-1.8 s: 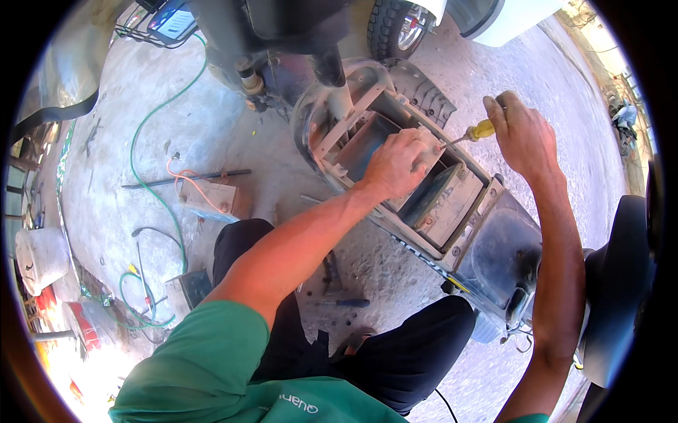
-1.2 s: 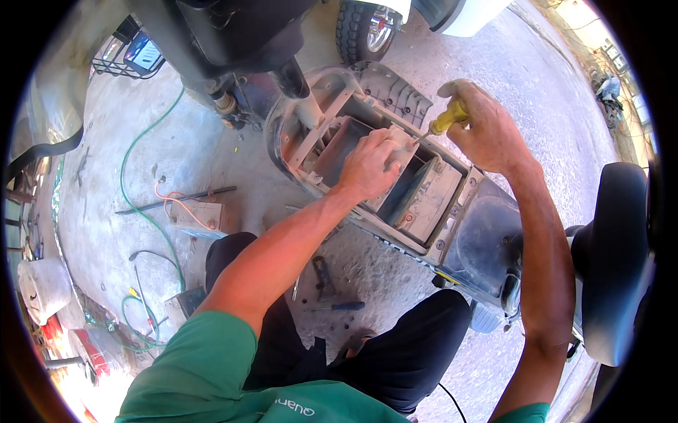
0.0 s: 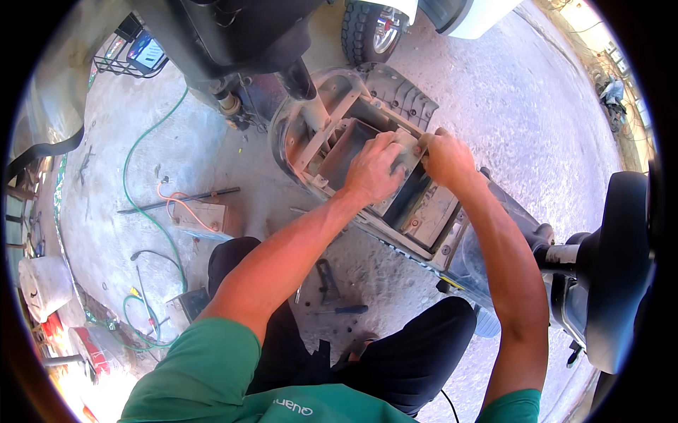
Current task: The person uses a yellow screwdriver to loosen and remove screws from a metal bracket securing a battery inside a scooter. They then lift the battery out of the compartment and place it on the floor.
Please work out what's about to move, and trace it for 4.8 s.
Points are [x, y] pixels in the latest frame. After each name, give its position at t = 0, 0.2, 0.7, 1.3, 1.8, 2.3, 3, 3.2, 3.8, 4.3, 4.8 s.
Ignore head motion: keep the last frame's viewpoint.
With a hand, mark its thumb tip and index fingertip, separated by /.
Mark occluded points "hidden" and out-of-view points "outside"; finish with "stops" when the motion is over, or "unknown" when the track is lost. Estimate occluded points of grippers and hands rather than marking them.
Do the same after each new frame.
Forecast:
yellow screwdriver: [426, 150] [428, 147] [459, 133] [446, 116] [443, 126] [450, 125] [450, 123] [450, 119] [453, 126] [472, 141] [442, 235]
right hand: [428, 155]/[426, 148] [429, 149]/[427, 144] [453, 83]/[449, 76] [448, 77]/[440, 68] [442, 99]/[445, 96] [455, 109]/[460, 97] [446, 109]/[452, 97] [449, 122]/[461, 111] [454, 119]/[458, 104] [481, 129]/[493, 137] [449, 216]/[456, 217]

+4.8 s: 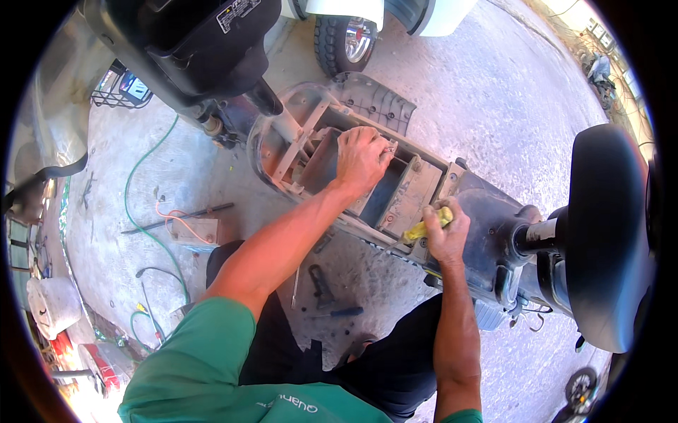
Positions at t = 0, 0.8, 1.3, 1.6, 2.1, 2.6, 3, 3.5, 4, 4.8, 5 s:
dusty blue-sided battery: [364, 174] [364, 167] [364, 167] [364, 167] [364, 167] [364, 167] [364, 167] [369, 169] [356, 157] [238, 240] [230, 220]
left hand: [392, 156]/[386, 146] [402, 159]/[402, 152] [407, 148]/[406, 148] [406, 158]/[404, 150] [402, 175]/[410, 167] [399, 166]/[398, 161] [375, 188]/[374, 183] [381, 189]/[353, 145] [368, 160]/[343, 111] [241, 239]/[226, 208] [232, 207]/[219, 199]

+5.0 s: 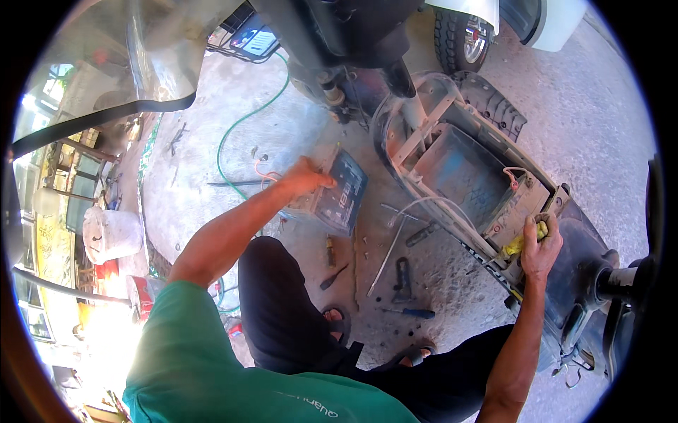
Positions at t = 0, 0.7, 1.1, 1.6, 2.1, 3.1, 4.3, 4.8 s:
yellow screwdriver: [517, 244] [517, 252] [515, 249] [513, 249] [515, 248] [517, 246] [521, 235] [540, 233]
dusty blue-sided battery: [331, 192] [329, 157] [334, 148] stops
dusty battery with red markings: [516, 210] [516, 210] [516, 210] [513, 216] [507, 210] [500, 206] [515, 210] [515, 214]
short red jumper wire: [511, 176] [511, 176] [511, 176] [510, 170] [508, 156] [504, 152] [514, 162] [514, 162]
left hand: [334, 180]/[320, 170] [335, 137]/[307, 135] [378, 170]/[375, 161] [532, 192]/[515, 183] [526, 182]/[515, 165] [519, 169]/[509, 161] [482, 237]/[480, 218] [484, 237]/[481, 216]
right hand: [530, 217]/[535, 223] [531, 227]/[537, 231] [527, 226]/[533, 229] [524, 225]/[531, 227] [526, 224]/[532, 227] [531, 221]/[536, 224] [538, 213]/[540, 218] [555, 217]/[570, 218]

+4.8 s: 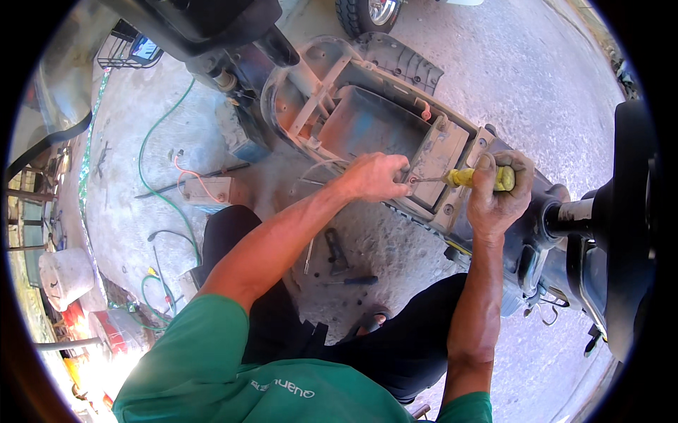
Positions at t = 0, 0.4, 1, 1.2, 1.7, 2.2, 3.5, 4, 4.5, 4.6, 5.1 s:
yellow screwdriver: [464, 178] [463, 173] [456, 180] [448, 178] [437, 169] [428, 166] [437, 167] [447, 166] [438, 173] [440, 169] [448, 183]
right hand: [479, 158]/[498, 156] [477, 152]/[495, 151] [466, 169]/[486, 163] [454, 171]/[475, 160] [453, 168]/[454, 147] [449, 173]/[444, 144] [455, 164]/[450, 133] [468, 171]/[464, 140] [459, 180]/[456, 144] [463, 186]/[460, 152] [473, 205]/[460, 181]

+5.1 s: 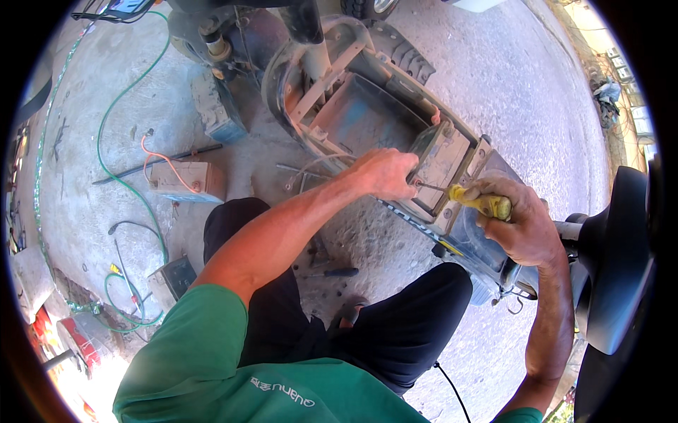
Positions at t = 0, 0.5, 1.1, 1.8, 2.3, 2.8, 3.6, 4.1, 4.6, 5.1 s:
yellow screwdriver: [466, 196] [468, 190] [468, 190] [489, 190] [484, 174] [475, 173] [488, 176] [487, 174] [503, 152] [498, 144]
left hand: [410, 191]/[406, 173] [410, 191]/[406, 174] [410, 190]/[404, 172] [414, 187]/[414, 175] [409, 184]/[411, 180] [411, 179]/[406, 172] [371, 253]/[368, 244] [436, 139]/[440, 132] [429, 146]/[436, 137] [430, 147]/[437, 137]
right hand: [488, 220]/[476, 196] [489, 199]/[488, 172] [487, 203]/[490, 172] [513, 215]/[514, 188] [498, 194]/[503, 180] [486, 185]/[496, 177] [498, 187]/[505, 178] [497, 183]/[504, 176] [511, 158]/[523, 151] [506, 146]/[520, 138]

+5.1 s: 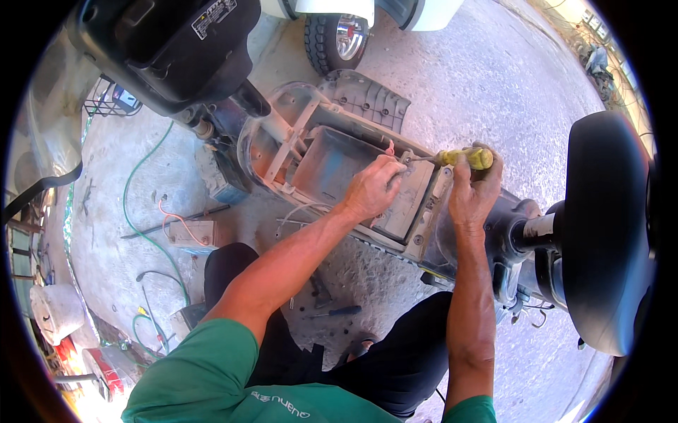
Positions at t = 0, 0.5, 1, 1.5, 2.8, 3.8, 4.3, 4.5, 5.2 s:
yellow screwdriver: [453, 158] [430, 136] [430, 136] [426, 138] [434, 137] [431, 135] [432, 142] [435, 143] [436, 150]
left hand: [397, 180]/[401, 168] [397, 180]/[401, 169] [397, 181]/[401, 169] [395, 180]/[400, 167] [398, 181]/[401, 166] [398, 180]/[401, 167] [397, 180]/[398, 164] [400, 177]/[399, 158] [399, 164]/[410, 151]
right hand: [460, 157]/[476, 143] [435, 123]/[446, 120] [436, 122]/[445, 112] [430, 118]/[439, 103] [435, 121]/[444, 113] [438, 125]/[442, 108] [443, 131]/[447, 114] [437, 134]/[444, 110] [445, 147]/[453, 127]

